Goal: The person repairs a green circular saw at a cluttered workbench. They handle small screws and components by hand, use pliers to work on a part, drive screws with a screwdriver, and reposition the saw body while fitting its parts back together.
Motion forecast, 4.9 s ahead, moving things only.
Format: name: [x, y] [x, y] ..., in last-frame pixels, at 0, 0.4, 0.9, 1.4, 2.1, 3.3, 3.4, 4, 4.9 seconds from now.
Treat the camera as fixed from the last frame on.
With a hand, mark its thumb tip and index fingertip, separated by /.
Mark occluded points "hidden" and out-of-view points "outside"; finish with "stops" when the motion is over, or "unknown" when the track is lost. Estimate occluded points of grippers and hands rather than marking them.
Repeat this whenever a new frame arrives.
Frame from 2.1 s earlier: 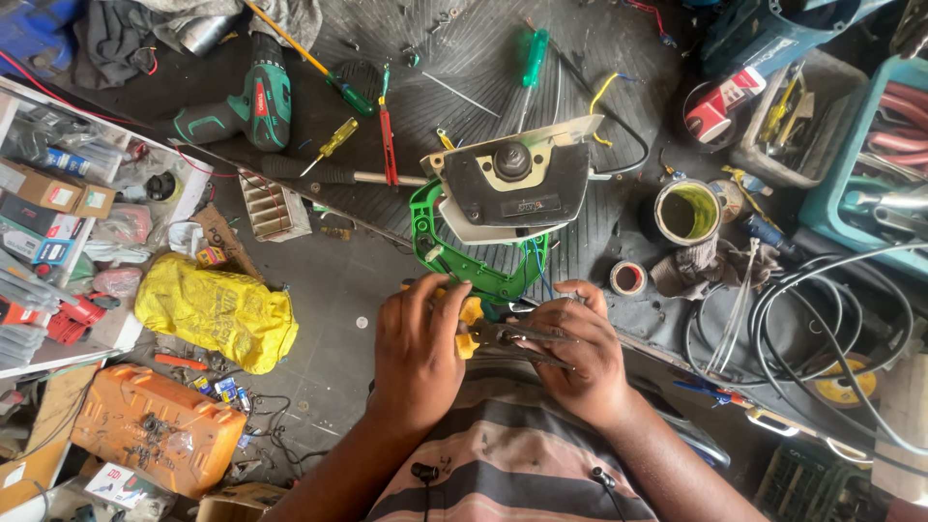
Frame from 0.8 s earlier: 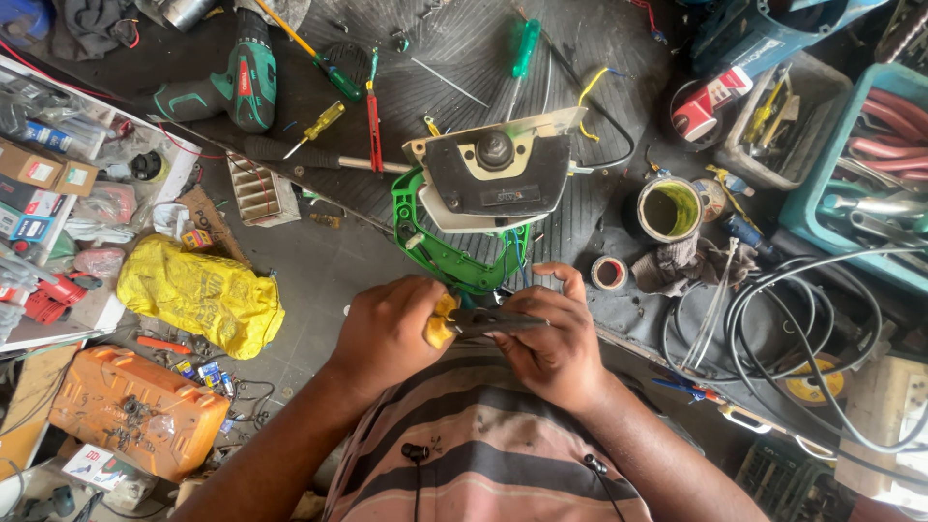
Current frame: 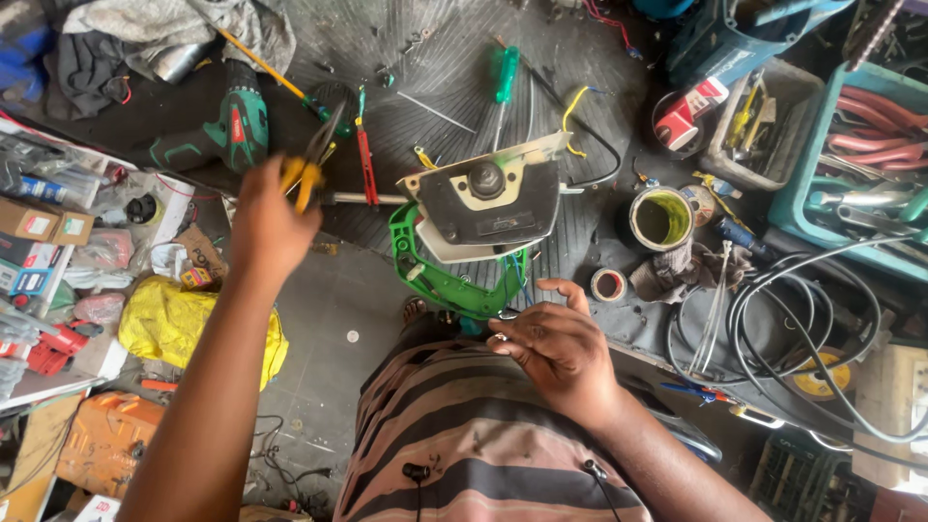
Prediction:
yellow-handled pliers: [312, 162] [344, 109] stops
black and teal trigger switch: [473, 326] [473, 326] hidden hidden hidden hidden hidden [445, 320] [451, 315]
thin blue wire: [518, 280] [518, 283] [512, 291] [502, 293] [500, 286] [510, 322] [512, 326] [502, 306] [522, 280]
left hand: [325, 195]/[282, 134] [431, 308]/[432, 294] [442, 335]/[436, 343] [452, 307]/[467, 283] [448, 310]/[462, 287] [433, 332]/[474, 334] [432, 332]/[472, 342] [426, 335]/[426, 308] [468, 326]/[444, 291]
right hand: [495, 349]/[492, 328] [480, 346]/[468, 321] [459, 346]/[445, 314] [472, 324]/[479, 317] [470, 311]/[471, 301] [515, 349]/[527, 339] [523, 351]/[533, 344] [478, 340]/[489, 331] [493, 339]/[502, 332]

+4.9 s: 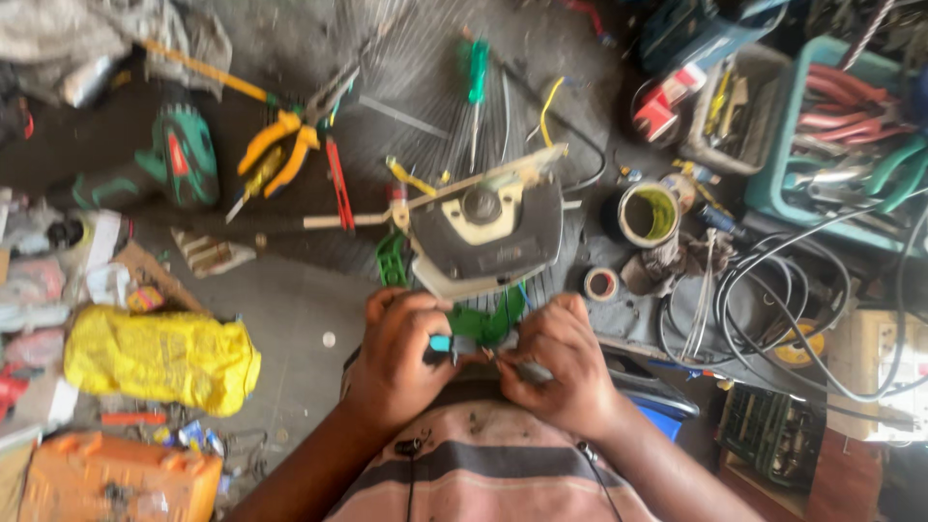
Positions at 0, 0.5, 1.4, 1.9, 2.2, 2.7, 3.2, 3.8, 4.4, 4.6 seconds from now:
black and teal trigger switch: [455, 345] [427, 335] [425, 319] [419, 324] [418, 328] [412, 330] [419, 330] stops
thin blue wire: [525, 300] [515, 291] hidden hidden hidden hidden hidden hidden [509, 285] [510, 284]
left hand: [473, 353]/[448, 324] [426, 349]/[426, 292] [422, 338]/[420, 298] [428, 341]/[418, 297] [426, 346]/[420, 299] [420, 344]/[414, 301] [432, 345]/[419, 306] [444, 337]/[424, 298] [437, 350]/[418, 314] [440, 348]/[419, 314]
right hand: [501, 363]/[512, 358] [467, 341]/[478, 356] [457, 336]/[450, 329] [454, 345]/[445, 325] [452, 336]/[445, 309] [449, 338]/[441, 319] [448, 331]/[452, 322] [454, 329]/[476, 325] [452, 335]/[466, 349] [453, 337]/[464, 350]

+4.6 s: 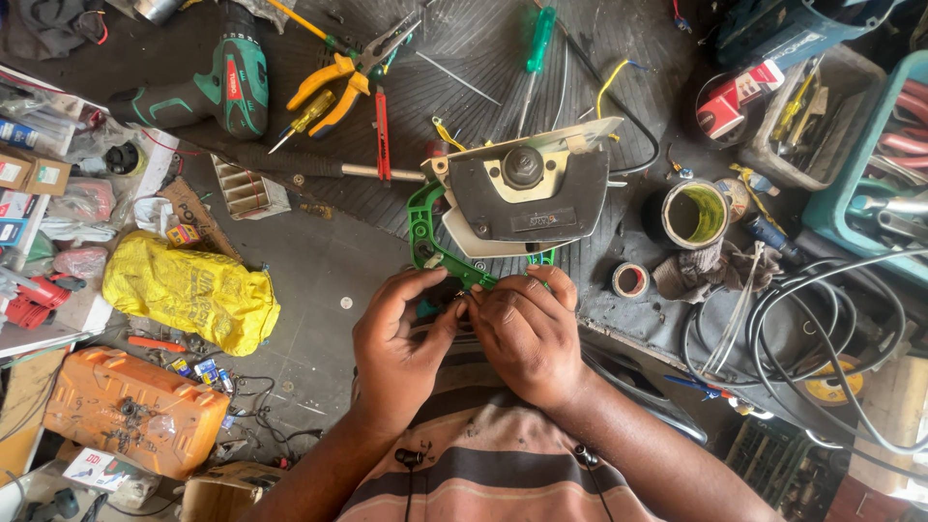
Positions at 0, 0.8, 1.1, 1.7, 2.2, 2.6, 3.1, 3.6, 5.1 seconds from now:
green-handled screwdriver: [534, 70] [534, 70] [534, 70] [538, 71] [595, 342] [532, 364] [532, 368] [534, 367] [519, 377]
thin blue wire: [539, 260] [532, 263] [520, 311] stops
left hand: [458, 311]/[442, 271] [461, 295]/[448, 261] [459, 297]/[445, 265] [460, 299]/[454, 266] [448, 299]/[437, 270] [440, 300]/[433, 274] [439, 300]/[432, 272] [440, 302]/[434, 274] [435, 319]/[420, 297]
right hand: [472, 300]/[482, 313] [495, 297]/[507, 297] [619, 87]/[668, 111] [560, 49]/[542, 44] [614, 360]/[633, 332] [542, 390]/[559, 379] [538, 392]/[555, 379] [540, 389]/[554, 377] [520, 394]/[530, 381]

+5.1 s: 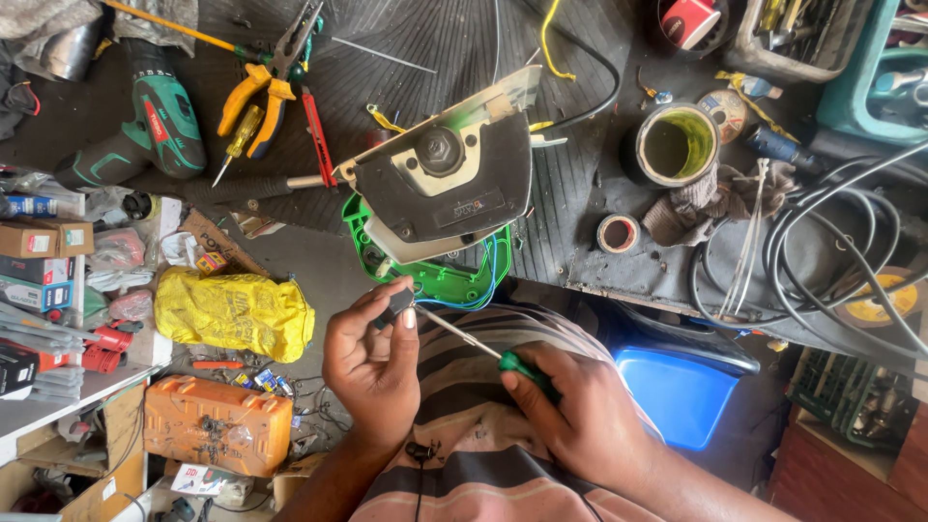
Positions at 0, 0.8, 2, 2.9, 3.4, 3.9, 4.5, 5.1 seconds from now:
green-handled screwdriver: [506, 361] [503, 355] [506, 362] [506, 359] [493, 377] [493, 386] stops
left hand: [407, 319]/[384, 300] [412, 322]/[388, 306] [423, 326]/[398, 302] [415, 337]/[413, 289] [410, 316]/[420, 282] [403, 321]/[412, 294] stops
right hand: [506, 381]/[518, 363] [508, 373]/[515, 357] [511, 360]/[508, 384] [517, 380]/[528, 353] [487, 403]/[488, 394] [497, 389]/[486, 410] [485, 396]/[487, 402] [475, 401]/[490, 399]

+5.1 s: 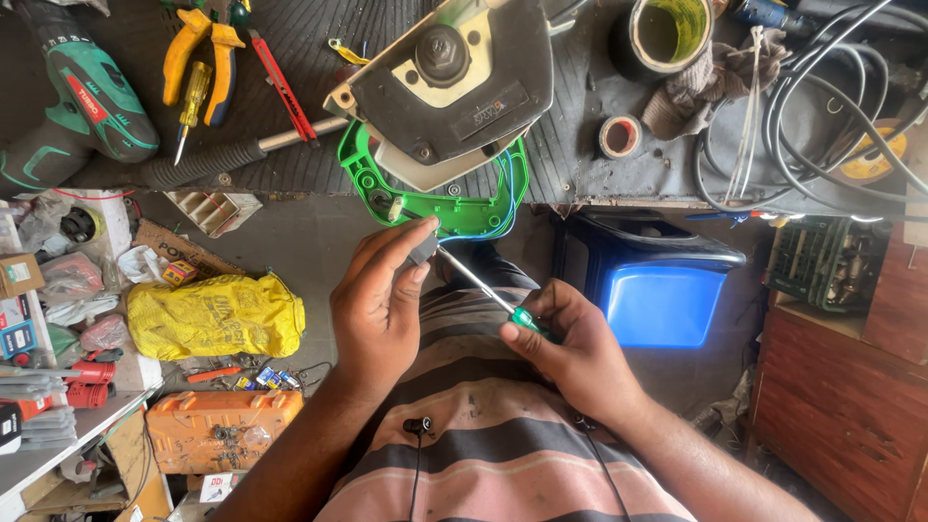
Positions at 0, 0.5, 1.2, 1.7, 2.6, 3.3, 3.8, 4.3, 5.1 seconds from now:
green-handled screwdriver: [515, 312] [518, 310] [517, 308] [527, 296] [506, 312] [503, 306] [554, 301] [627, 241] [569, 110]
black and teal trigger switch: [423, 249] [420, 248] [417, 253] [419, 250] [420, 242] [427, 241] [416, 230] [415, 241] [402, 223]
left hand: [421, 259]/[428, 222] [421, 261]/[425, 222] [420, 265]/[422, 226] [423, 264]/[423, 224] [417, 251]/[423, 219] [421, 250]/[430, 217] [420, 249]/[414, 201] [428, 257]/[425, 221] [419, 231]/[397, 197]
right hand: [508, 327]/[521, 324] [511, 332]/[540, 312] [513, 333]/[536, 312] [520, 318]/[547, 307] [523, 307]/[503, 324] [509, 308]/[487, 322] [580, 300]/[543, 315] [636, 249]/[606, 252] [562, 195]/[560, 189]

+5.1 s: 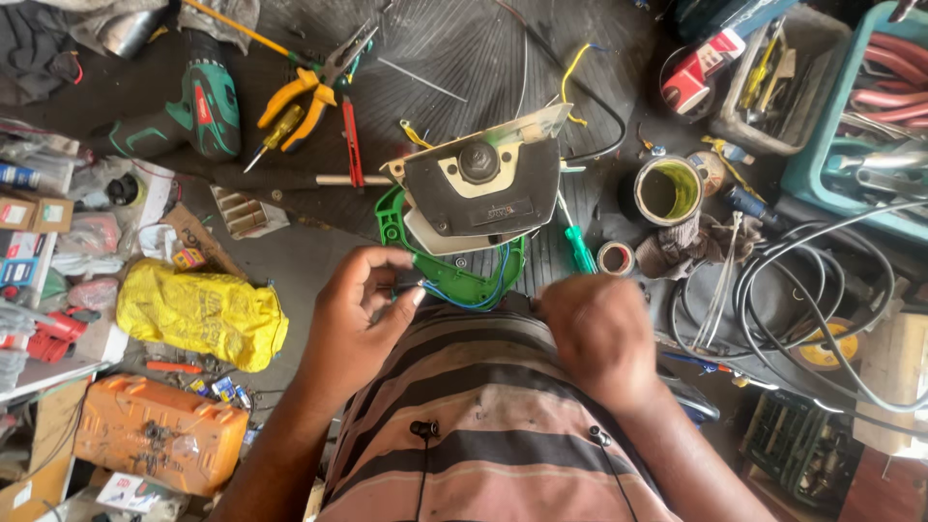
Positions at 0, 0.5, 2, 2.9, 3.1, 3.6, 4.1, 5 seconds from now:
black and teal trigger switch: [407, 281] [426, 275] hidden [469, 290] [473, 293] [473, 294] [465, 293] [465, 292]
green and grey circular saw: [477, 196] [481, 200] [481, 202] [499, 203] [502, 204] [518, 210] stops
left hand: [419, 292]/[411, 259] [417, 289]/[431, 260] [438, 301]/[464, 290] [428, 300]/[436, 278] [434, 296]/[428, 284] [442, 294]/[465, 290] [443, 294]/[463, 286] [450, 287]/[462, 280]
right hand: [546, 301]/[544, 295] [481, 309]/[474, 292] [501, 297]/[500, 283] [480, 315]/[490, 292] [480, 316]/[493, 293] [484, 314]/[496, 292] [477, 318]/[472, 300] [472, 320]/[469, 304]

